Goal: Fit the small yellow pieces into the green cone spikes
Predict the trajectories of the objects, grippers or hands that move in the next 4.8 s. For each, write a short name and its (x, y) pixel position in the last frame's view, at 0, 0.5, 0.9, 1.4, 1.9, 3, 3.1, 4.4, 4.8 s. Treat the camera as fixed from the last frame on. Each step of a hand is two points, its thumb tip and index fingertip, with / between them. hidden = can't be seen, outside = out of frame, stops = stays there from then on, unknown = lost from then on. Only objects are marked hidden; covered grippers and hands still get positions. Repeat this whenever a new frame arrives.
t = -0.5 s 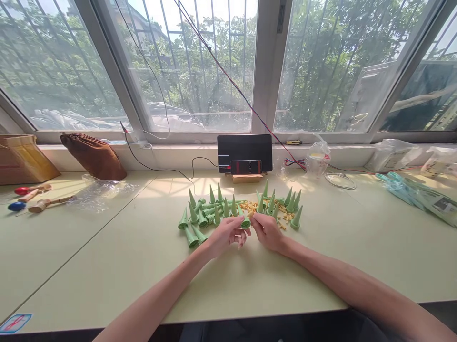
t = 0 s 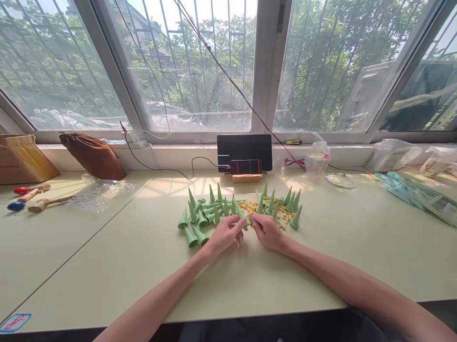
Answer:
left hand: (248, 219)/(247, 232) (249, 222)/(240, 232) (248, 224)/(238, 231) (247, 223)/(244, 229) (248, 220)/(245, 218) (245, 213)/(247, 227) (245, 213)/(247, 227) (249, 221)/(244, 227) (243, 219)/(248, 222)

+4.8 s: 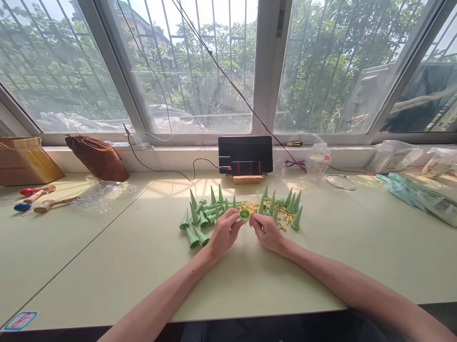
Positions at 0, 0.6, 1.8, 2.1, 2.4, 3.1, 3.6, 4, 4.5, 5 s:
left hand: (244, 220)/(249, 223) (243, 211)/(245, 225) (248, 218)/(245, 226) (248, 220)/(242, 226) (248, 221)/(245, 227) (247, 216)/(245, 209) (244, 213)/(246, 227) (245, 215)/(248, 228) (247, 219)/(246, 226) (246, 220)/(240, 226)

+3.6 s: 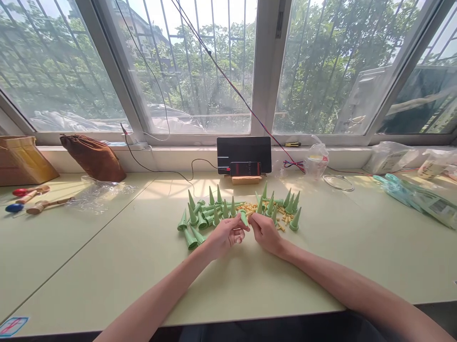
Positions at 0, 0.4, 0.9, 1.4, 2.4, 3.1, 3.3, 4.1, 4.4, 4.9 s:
green cone spike: (244, 219) (245, 222) (245, 224) (243, 219) (243, 221) (244, 221) (242, 220) (233, 226) (236, 222) (241, 219)
left hand: (242, 214)/(245, 228) (243, 216)/(246, 229) (246, 221)/(245, 227) (245, 221)/(238, 227) (245, 216)/(249, 224) (246, 218)/(250, 222) (245, 217)/(247, 218) (239, 215)/(243, 210) (240, 215)/(245, 213) (244, 223)/(248, 215)
right hand: (252, 219)/(255, 230) (252, 220)/(253, 231) (252, 220)/(255, 231) (251, 220)/(254, 231) (250, 219)/(249, 220) (250, 219)/(249, 220) (251, 217)/(249, 217) (252, 218)/(257, 229) (249, 221)/(256, 233) (244, 224)/(258, 235)

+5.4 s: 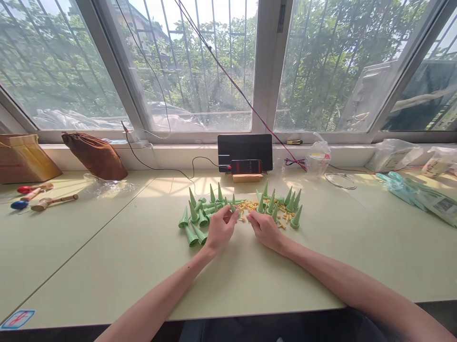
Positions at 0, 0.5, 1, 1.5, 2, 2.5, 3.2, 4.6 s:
left hand: (240, 211)/(239, 215) (239, 216)/(233, 224) (239, 216)/(236, 211) (249, 225)/(245, 235) (249, 225)/(249, 235) (248, 225)/(240, 237) (243, 216)/(241, 220) (245, 216)/(244, 223)
right hand: (250, 217)/(254, 226) (248, 217)/(255, 227) (247, 222)/(242, 217) (250, 224)/(246, 226) (249, 225)/(243, 229) (249, 227)/(246, 231) (249, 220)/(247, 225) (250, 217)/(247, 218)

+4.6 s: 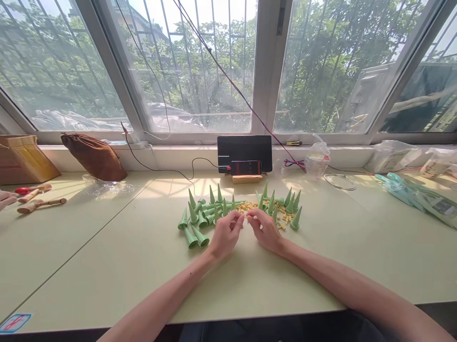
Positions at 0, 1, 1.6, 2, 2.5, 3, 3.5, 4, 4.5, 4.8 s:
left hand: (245, 217)/(244, 225) (238, 212)/(236, 213) (238, 213)/(234, 210) (240, 216)/(234, 226) (241, 213)/(231, 227) (237, 211)/(234, 223) (238, 211)/(232, 224) stops

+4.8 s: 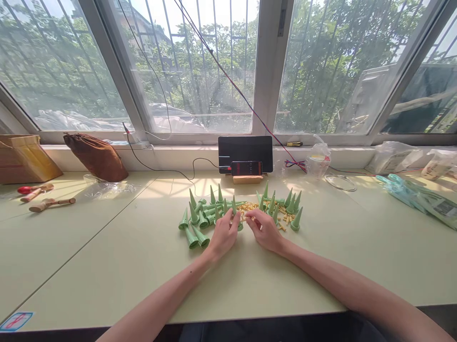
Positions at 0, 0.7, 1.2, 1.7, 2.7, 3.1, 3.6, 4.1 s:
green cone spike: (239, 225) (237, 214) (238, 210) (238, 210) stops
left hand: (241, 213)/(234, 224) (246, 219)/(245, 220) (246, 217)/(241, 224) (247, 219)/(242, 224) (249, 220)/(246, 220) (250, 220)/(248, 219) stops

